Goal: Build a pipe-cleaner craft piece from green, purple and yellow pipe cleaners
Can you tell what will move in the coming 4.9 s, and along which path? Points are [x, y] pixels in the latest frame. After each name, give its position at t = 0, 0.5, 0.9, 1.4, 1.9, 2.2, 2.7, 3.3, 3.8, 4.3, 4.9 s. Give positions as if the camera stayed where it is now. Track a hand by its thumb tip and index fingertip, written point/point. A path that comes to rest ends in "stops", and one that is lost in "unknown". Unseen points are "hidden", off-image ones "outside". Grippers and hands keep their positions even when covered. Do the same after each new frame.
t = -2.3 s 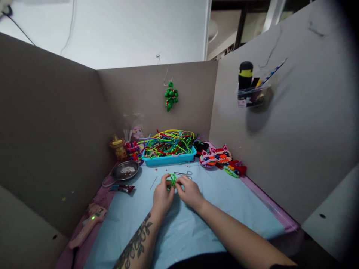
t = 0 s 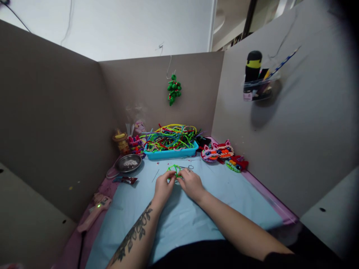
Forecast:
left hand: [174, 177]/[177, 173] [174, 177]/[177, 173] [174, 178]/[176, 172] [175, 178]/[176, 170] [173, 175]/[171, 167] [173, 175]/[170, 165] [173, 176]/[170, 168] [172, 174]/[169, 165] [174, 173]/[171, 164] [175, 174]/[171, 164] [174, 174]/[175, 171]

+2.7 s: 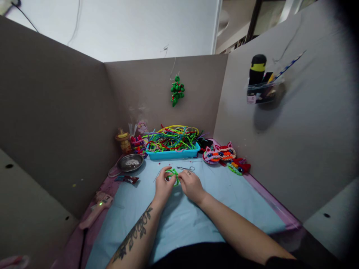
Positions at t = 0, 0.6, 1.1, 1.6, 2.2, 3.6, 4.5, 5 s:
left hand: [174, 176]/[172, 168] [174, 174]/[171, 165] [176, 173]/[172, 165] [177, 174]/[173, 164] [176, 175]/[177, 171] [175, 176]/[173, 167] [176, 179]/[178, 174] [177, 179]/[176, 174]

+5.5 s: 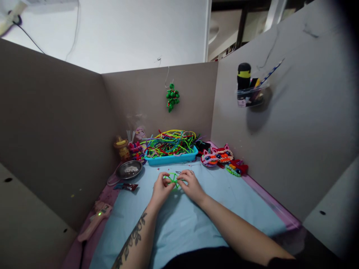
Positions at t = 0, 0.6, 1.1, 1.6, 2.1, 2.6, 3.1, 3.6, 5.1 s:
right hand: [179, 180]/[178, 180] [181, 178]/[180, 179] [180, 178]/[179, 179] [177, 183]/[175, 185] [181, 175]/[183, 177] [181, 181]/[178, 182] [173, 188]/[170, 189] [179, 182]/[175, 181] [179, 180]/[176, 179]

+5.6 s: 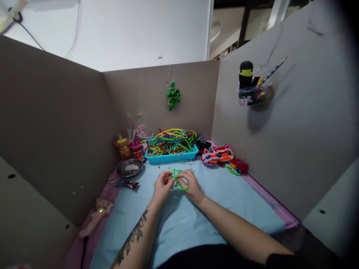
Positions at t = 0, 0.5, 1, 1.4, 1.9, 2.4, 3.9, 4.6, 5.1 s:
left hand: [175, 179]/[172, 175] [176, 181]/[176, 176] [174, 181]/[177, 180] [174, 181]/[172, 173] [173, 182]/[174, 171] [170, 178]/[166, 168] [176, 179]/[168, 168] [174, 177]/[165, 168] [174, 181]/[169, 169]
right hand: [179, 179]/[177, 179] [180, 179]/[178, 181] [179, 179]/[177, 181] [181, 176]/[180, 175] [178, 179]/[180, 182] [181, 176]/[181, 178] [179, 178]/[179, 179] [187, 173]/[185, 167] [185, 174]/[181, 174]

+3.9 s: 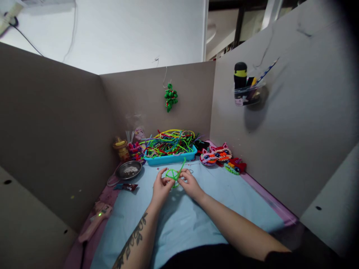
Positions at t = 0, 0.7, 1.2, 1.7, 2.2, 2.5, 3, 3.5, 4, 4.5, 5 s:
left hand: [175, 180]/[167, 169] [173, 178]/[164, 169] [173, 182]/[168, 171] [172, 179]/[170, 173] [174, 182]/[174, 178] [175, 182]/[175, 179] [171, 178]/[169, 175] [171, 178]/[168, 176] [170, 177]/[168, 175] [172, 178]/[168, 174] [175, 180]/[174, 178]
right hand: [178, 179]/[178, 180] [186, 174]/[184, 168] [184, 175]/[179, 175] [184, 178]/[180, 178] [182, 177]/[182, 176] [181, 179]/[180, 178] [177, 188]/[173, 176] [173, 189]/[174, 170] [178, 181]/[173, 175] [179, 184]/[174, 185] [179, 178]/[179, 180]

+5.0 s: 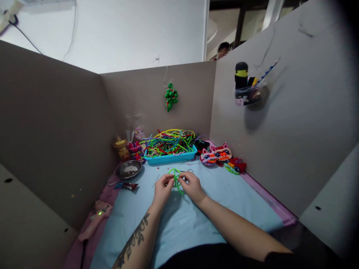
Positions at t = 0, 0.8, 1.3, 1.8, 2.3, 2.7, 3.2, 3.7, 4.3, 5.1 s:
left hand: [175, 179]/[175, 177] [175, 180]/[173, 176] [174, 178]/[172, 176] [174, 181]/[173, 178] [175, 183]/[174, 178] [173, 178]/[168, 173] [173, 177]/[167, 171] [176, 180]/[171, 172] [175, 180]/[170, 168] [174, 177]/[173, 171]
right hand: [180, 178]/[179, 179] [178, 180]/[176, 179] [178, 180]/[174, 178] [177, 180]/[175, 180] [177, 181]/[178, 184] [176, 188]/[173, 184] [173, 193]/[171, 194] [181, 175]/[180, 171] [179, 178]/[180, 181] [177, 179]/[176, 180]

